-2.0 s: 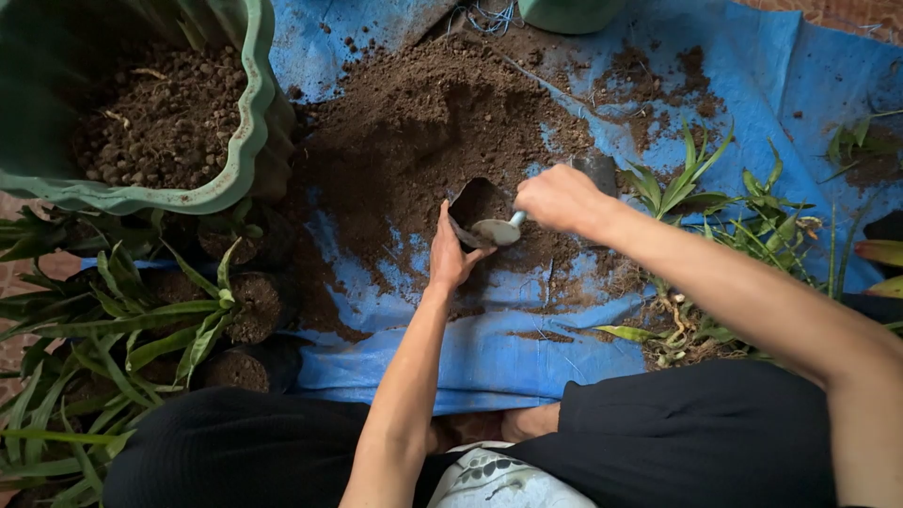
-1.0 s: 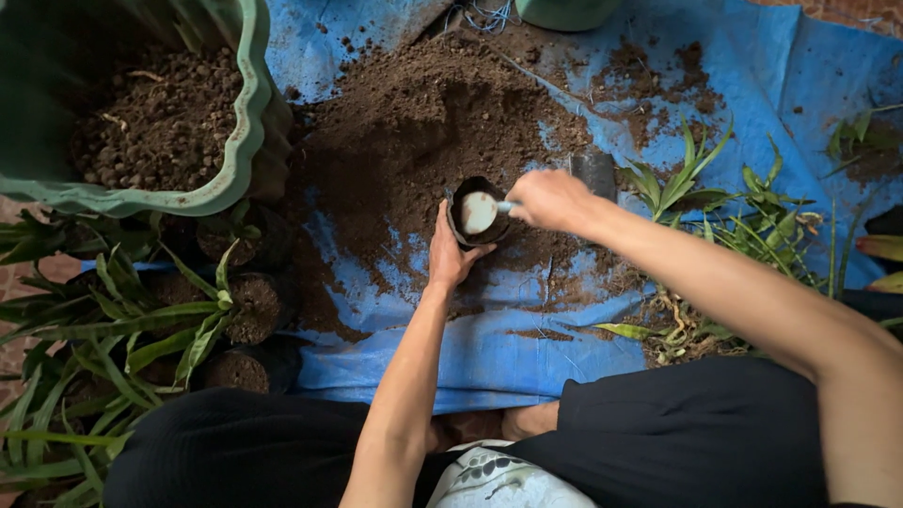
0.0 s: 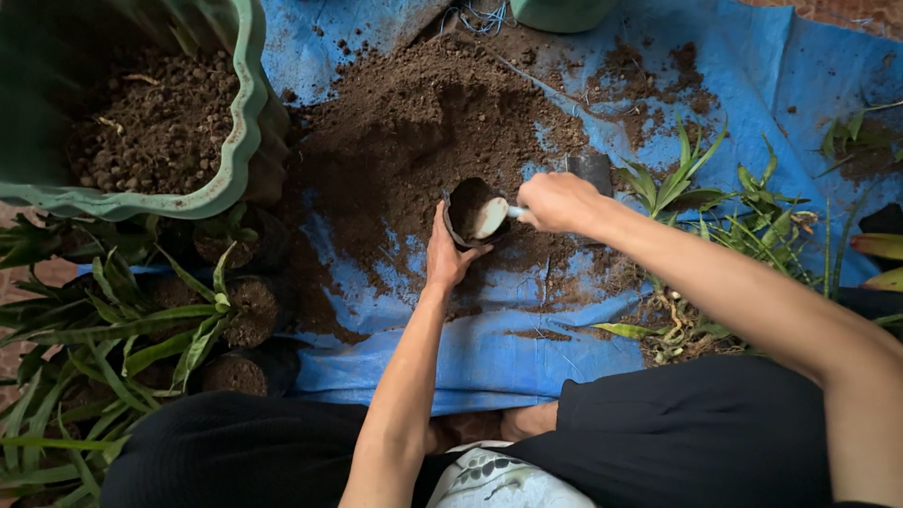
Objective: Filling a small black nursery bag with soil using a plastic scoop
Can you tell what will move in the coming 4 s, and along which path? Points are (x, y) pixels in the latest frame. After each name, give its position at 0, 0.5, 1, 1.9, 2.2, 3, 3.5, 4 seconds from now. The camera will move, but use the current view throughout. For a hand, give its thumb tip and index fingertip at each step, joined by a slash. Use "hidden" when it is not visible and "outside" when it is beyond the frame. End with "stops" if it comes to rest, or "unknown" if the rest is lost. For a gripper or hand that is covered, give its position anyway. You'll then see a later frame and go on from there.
small black nursery bag: (476, 214) (477, 215) (474, 217) (483, 225) (486, 228) (458, 230) stops
plastic scoop with blue handle: (505, 213) (491, 203) (510, 209) (519, 223) (516, 223) (523, 206) (540, 200) (509, 156)
left hand: (494, 244)/(442, 197) (493, 245)/(441, 199) (492, 250)/(445, 199) (506, 257)/(455, 215) (494, 267)/(456, 205) (466, 268)/(433, 216) (473, 265)/(417, 225) (471, 271)/(425, 227)
right hand: (527, 220)/(536, 214) (509, 215)/(520, 211) (536, 214)/(543, 207) (543, 239)/(558, 248) (531, 237)/(552, 256) (549, 212)/(554, 219) (547, 214)/(552, 218) (509, 163)/(516, 176)

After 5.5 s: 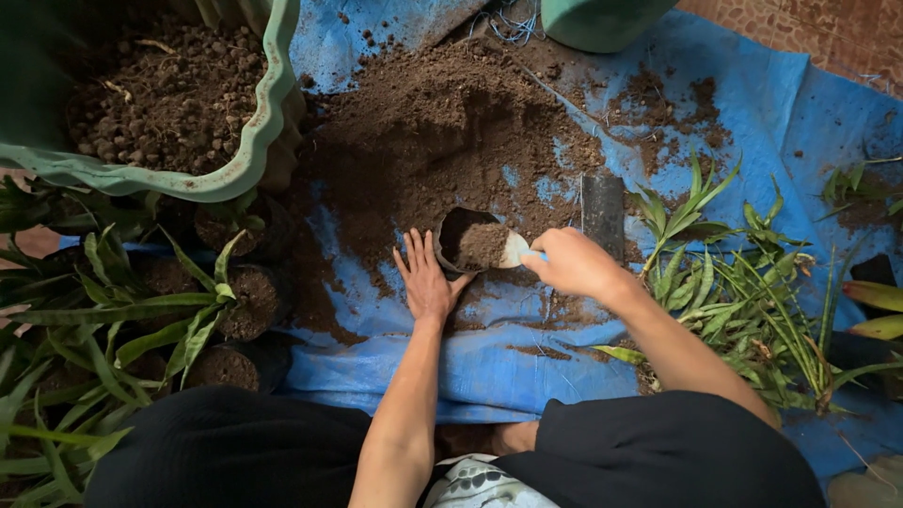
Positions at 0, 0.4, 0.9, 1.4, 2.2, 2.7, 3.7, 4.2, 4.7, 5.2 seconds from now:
plastic scoop with blue handle: (509, 250) (497, 232) (502, 237) (503, 246) (492, 231) (494, 237) (511, 244) (513, 241) (498, 234) (495, 241)
right hand: (530, 257)/(533, 261) (515, 246)/(511, 228) (507, 247)/(502, 241) (519, 258)/(506, 251) (506, 242)/(493, 235) (510, 249)/(498, 244) (531, 252)/(520, 249) (526, 249)/(515, 244) (506, 234)/(503, 225) (504, 234)/(500, 224)

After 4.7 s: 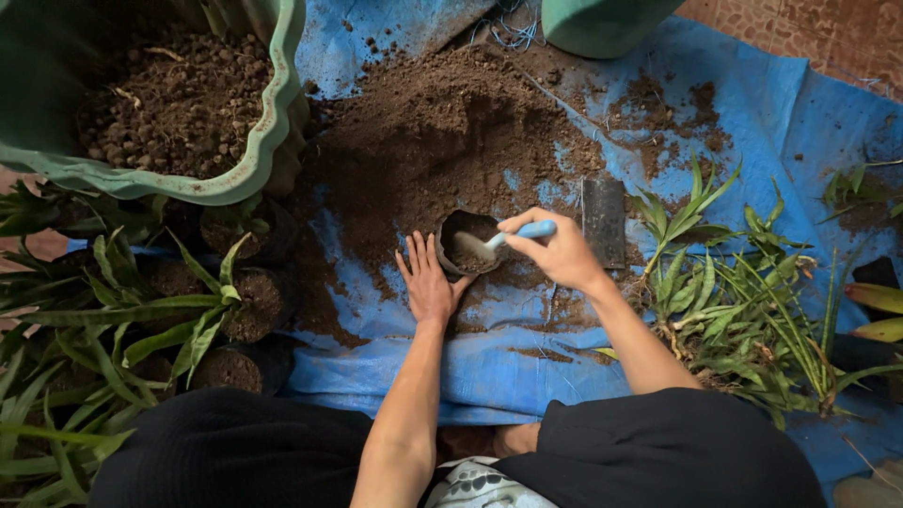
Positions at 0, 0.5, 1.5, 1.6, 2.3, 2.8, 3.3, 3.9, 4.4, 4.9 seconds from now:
plastic scoop with blue handle: (498, 240) (495, 247) (508, 255) (507, 257) (497, 251) (486, 264) (485, 261) (499, 251) (505, 250) (509, 236)
right hand: (506, 240)/(503, 232) (504, 240)/(500, 230) (521, 269)/(507, 266) (518, 268)/(511, 261) (491, 266)/(486, 260) (478, 298)/(474, 283) (480, 294)/(475, 281) (494, 271)/(490, 264) (502, 269)/(498, 264) (504, 242)/(509, 237)

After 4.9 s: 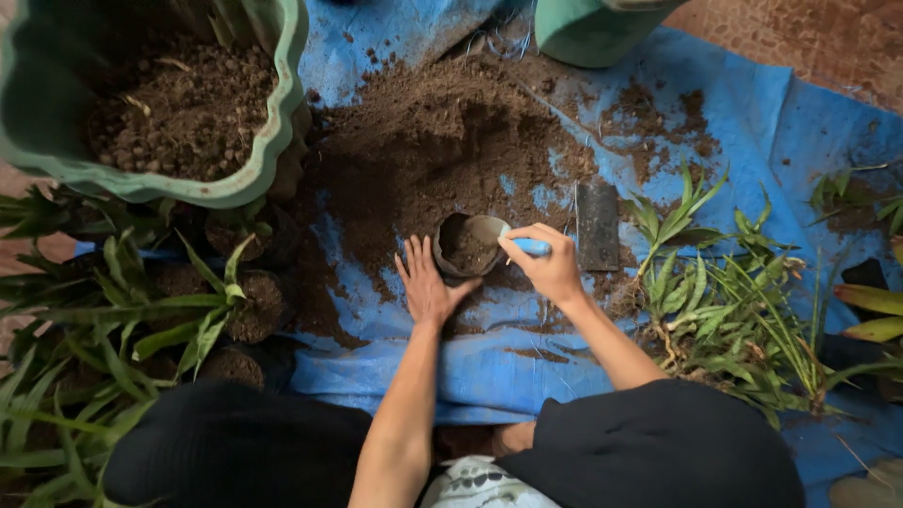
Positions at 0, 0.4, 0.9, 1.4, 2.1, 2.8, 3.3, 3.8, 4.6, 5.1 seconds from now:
plastic scoop with blue handle: (505, 238) (509, 225) (512, 224) (514, 224) (521, 222) (509, 225) (506, 233) (503, 241) (490, 229) (496, 230)
left hand: (480, 284)/(428, 235) (438, 227)/(432, 225) (458, 238)/(456, 227) (462, 226)/(458, 220) (468, 227)/(457, 228) (460, 234)/(454, 227) (453, 232)/(447, 214) (453, 273)/(428, 224) (479, 269)/(431, 216) (476, 270)/(433, 218)
right hand: (501, 244)/(506, 239) (514, 225)/(515, 222) (514, 225)/(515, 219) (518, 224)/(518, 217) (528, 223)/(528, 215) (519, 238)/(516, 224) (522, 247)/(517, 239) (519, 251)/(511, 245) (505, 243)/(501, 239) (510, 246)/(509, 239)

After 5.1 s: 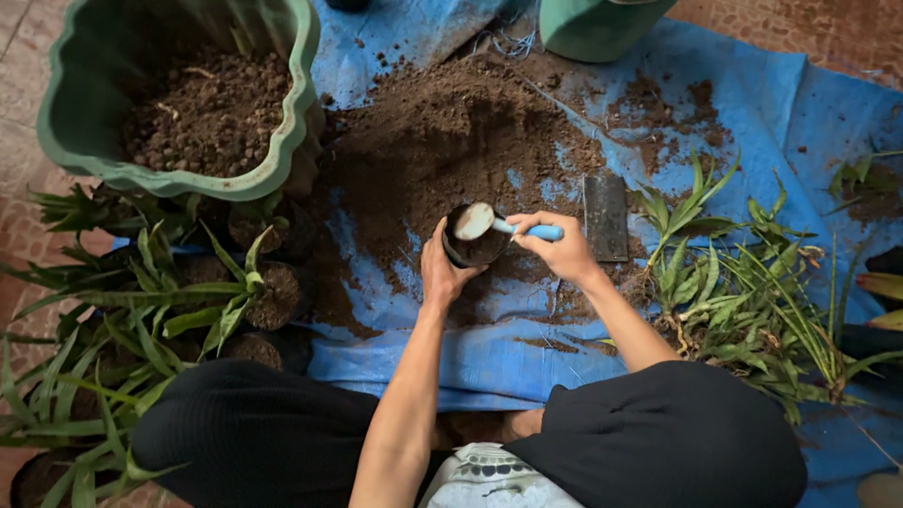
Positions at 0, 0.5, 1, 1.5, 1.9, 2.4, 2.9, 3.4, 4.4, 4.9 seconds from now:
plastic scoop with blue handle: (501, 226) (502, 224) (499, 231) (507, 225) (493, 250) (479, 250) (493, 234) (501, 243) (495, 218) (496, 227)
right hand: (515, 240)/(514, 233) (514, 240)/(518, 234) (509, 246)/(513, 239) (519, 239)/(522, 232) (505, 271)/(495, 266) (486, 282)/(475, 266) (494, 257)/(487, 249) (493, 267)/(492, 256) (508, 229)/(502, 223) (515, 234)/(508, 236)

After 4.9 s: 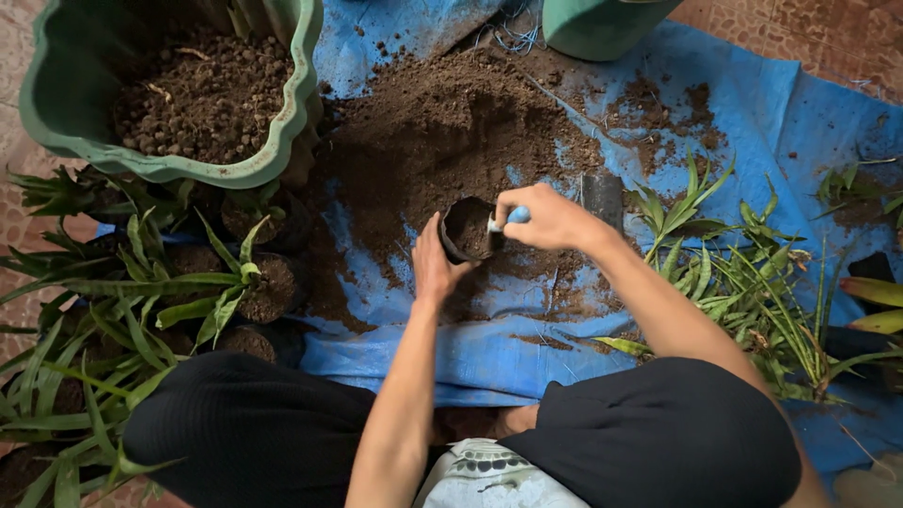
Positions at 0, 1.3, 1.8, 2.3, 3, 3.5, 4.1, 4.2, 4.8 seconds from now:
plastic scoop with blue handle: (498, 223) (493, 221) (495, 221) (496, 231) (504, 231) (499, 224) (497, 222) (500, 223) (548, 236)
left hand: (479, 267)/(439, 212) (446, 236)/(440, 245) (444, 239)/(442, 248) (446, 239)/(441, 248) (444, 229)/(443, 243) (438, 232)/(443, 245) (440, 232)/(442, 245) (440, 233)/(443, 245) (450, 221)/(438, 218)
right hand: (517, 230)/(510, 232) (498, 215)/(496, 210) (497, 214)/(500, 221) (498, 228)/(498, 236) (527, 244)/(516, 237) (519, 228)/(513, 222) (512, 233)/(512, 223) (516, 237)/(514, 225) (580, 250)/(567, 244)

